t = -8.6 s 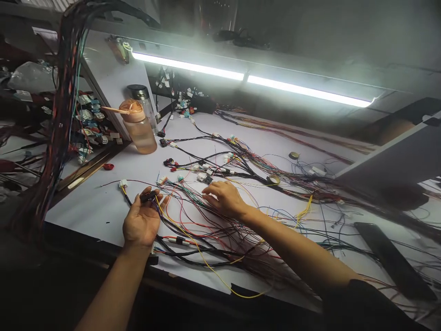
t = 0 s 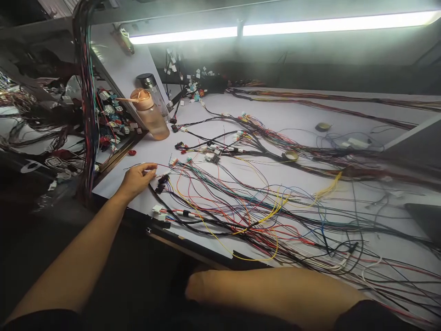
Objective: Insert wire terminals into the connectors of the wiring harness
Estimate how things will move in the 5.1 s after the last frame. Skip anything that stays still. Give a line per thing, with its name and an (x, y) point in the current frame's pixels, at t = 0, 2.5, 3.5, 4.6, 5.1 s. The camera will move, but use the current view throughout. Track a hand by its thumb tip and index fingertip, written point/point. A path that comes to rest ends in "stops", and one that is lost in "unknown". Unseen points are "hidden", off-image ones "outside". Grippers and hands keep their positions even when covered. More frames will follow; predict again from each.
wiring harness with black connectors and yellow wire: (210, 223) (210, 223) (210, 223) (219, 221) (226, 222)
left hand: (158, 171)/(158, 167) (211, 220)/(217, 208) (208, 233)/(217, 217) (206, 232)/(216, 226) (225, 242)/(236, 240)
right hand: (198, 305)/(206, 307) (175, 312)/(171, 299) (298, 260)/(297, 262) (286, 264)/(287, 263) (277, 265)/(280, 266)

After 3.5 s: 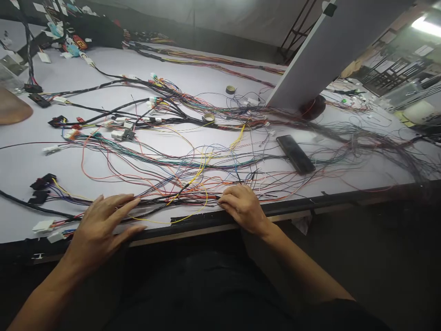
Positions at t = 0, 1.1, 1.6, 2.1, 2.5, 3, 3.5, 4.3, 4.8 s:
wiring harness with black connectors and yellow wire: (152, 204) (155, 204) (162, 202) (158, 201) (164, 198) (164, 199) (162, 203) (159, 205) (160, 206)
left hand: (137, 220)/(140, 200) (134, 221)/(141, 210) (157, 219)/(165, 212) (181, 216)/(186, 216) (173, 212)/(180, 209) (174, 215)/(178, 212) (170, 215)/(173, 211) (150, 219)/(152, 218) (150, 219)/(151, 218)
right hand: (221, 202)/(221, 203) (213, 209)/(214, 208) (208, 214)/(211, 213) (218, 208)/(218, 210) (208, 215)/(201, 204) (197, 226)/(195, 230) (196, 241)/(204, 234) (186, 214)/(181, 208) (187, 214)/(185, 211)

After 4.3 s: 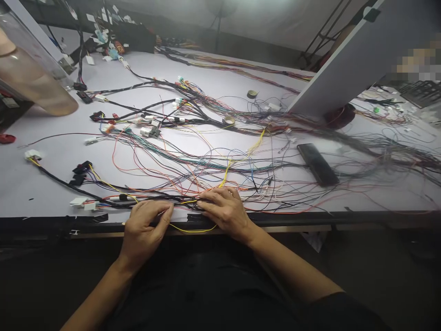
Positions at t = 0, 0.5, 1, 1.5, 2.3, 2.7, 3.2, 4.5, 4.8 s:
wiring harness with black connectors and yellow wire: (176, 200) (176, 201) (181, 201) (182, 204) (182, 202) (182, 201) (186, 196) stops
left hand: (170, 212)/(172, 210) (170, 212)/(171, 210) (177, 211)/(183, 195) (175, 212)/(180, 199) (176, 210)/(181, 197) (176, 210)/(180, 197) (179, 202)/(183, 191) (182, 207)/(184, 193) (182, 208)/(183, 194)
right hand: (203, 211)/(198, 205) (203, 211)/(201, 209) (201, 207)/(199, 199) (204, 205)/(202, 198) (217, 204)/(215, 196) (225, 198)/(231, 194) (235, 200)/(238, 192) (186, 154)/(189, 156) (188, 138)/(189, 141)

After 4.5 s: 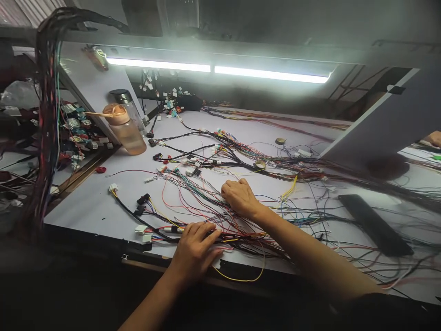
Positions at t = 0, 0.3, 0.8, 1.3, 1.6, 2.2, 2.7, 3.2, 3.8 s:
wiring harness with black connectors and yellow wire: (222, 236) (222, 237) (223, 237) (224, 236) (223, 236) (221, 234) (215, 236) (215, 238) (203, 236)
left hand: (219, 247)/(222, 232) (219, 248)/(221, 233) (218, 247)/(221, 233) (217, 246)/(222, 231) (215, 246)/(223, 233) (211, 246)/(221, 233) (201, 243)/(212, 234) (201, 242)/(210, 235) (150, 207)/(149, 194)
right hand: (223, 192)/(225, 194) (229, 180)/(229, 182) (241, 170)/(242, 177) (260, 173)/(249, 173) (269, 187)/(267, 183) (256, 223)/(257, 223) (256, 223)/(258, 224) (230, 243)/(230, 236) (218, 243)/(218, 242)

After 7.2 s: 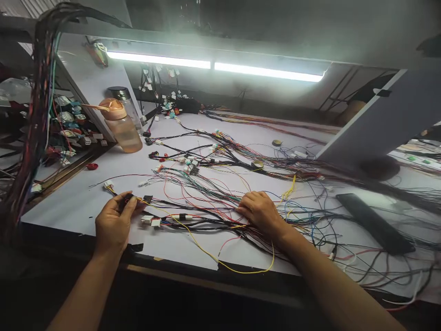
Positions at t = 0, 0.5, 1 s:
wiring harness with black connectors and yellow wire: (210, 221) (208, 221) (189, 223)
right hand: (237, 208)/(242, 209) (220, 210)/(218, 206) (186, 220)/(183, 214)

